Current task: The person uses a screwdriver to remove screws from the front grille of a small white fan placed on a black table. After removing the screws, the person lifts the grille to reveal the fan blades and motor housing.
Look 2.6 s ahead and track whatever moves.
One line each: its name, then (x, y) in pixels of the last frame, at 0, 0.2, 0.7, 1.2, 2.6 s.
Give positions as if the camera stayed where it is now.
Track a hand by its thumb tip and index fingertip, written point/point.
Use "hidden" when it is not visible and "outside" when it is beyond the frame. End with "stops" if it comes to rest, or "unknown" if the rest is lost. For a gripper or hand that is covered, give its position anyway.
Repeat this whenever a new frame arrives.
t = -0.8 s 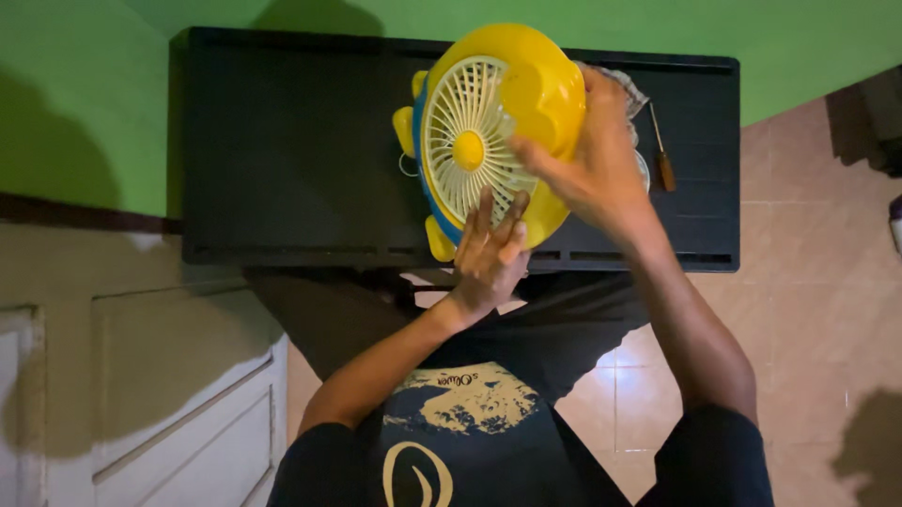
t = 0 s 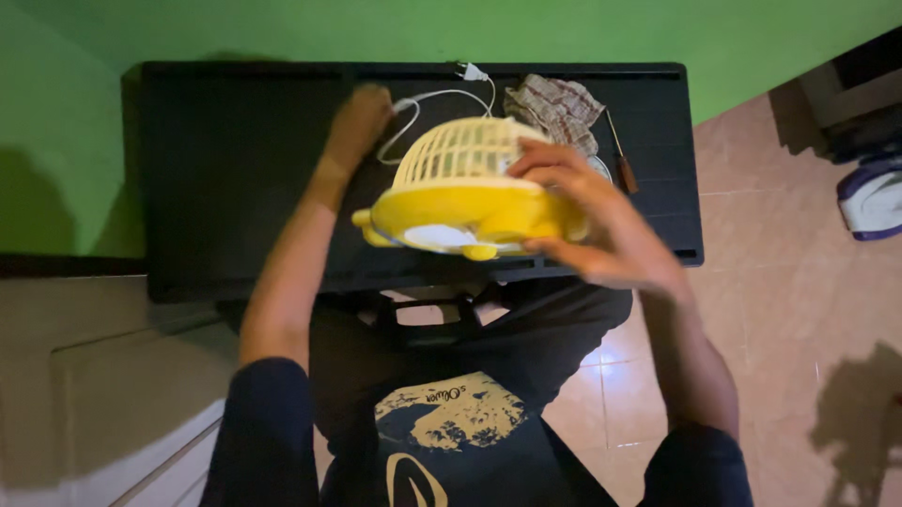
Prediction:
small yellow and white fan: (471, 194) (443, 191) (420, 75) (425, 69) (418, 66)
white power cord with plug: (430, 99) (430, 72) hidden hidden hidden
checkered cloth rag: (554, 110) (554, 110) (554, 110) (564, 58) (565, 60)
left hand: (393, 110)/(384, 106) (384, 46)/(381, 47) (405, 96)/(377, 6) (416, 97)/(380, 9) (386, 144)/(332, 91)
right hand: (524, 252)/(511, 190) (489, 228)/(472, 166) (498, 55)/outside (604, 67)/(608, 43) (466, 137)/(491, 89)

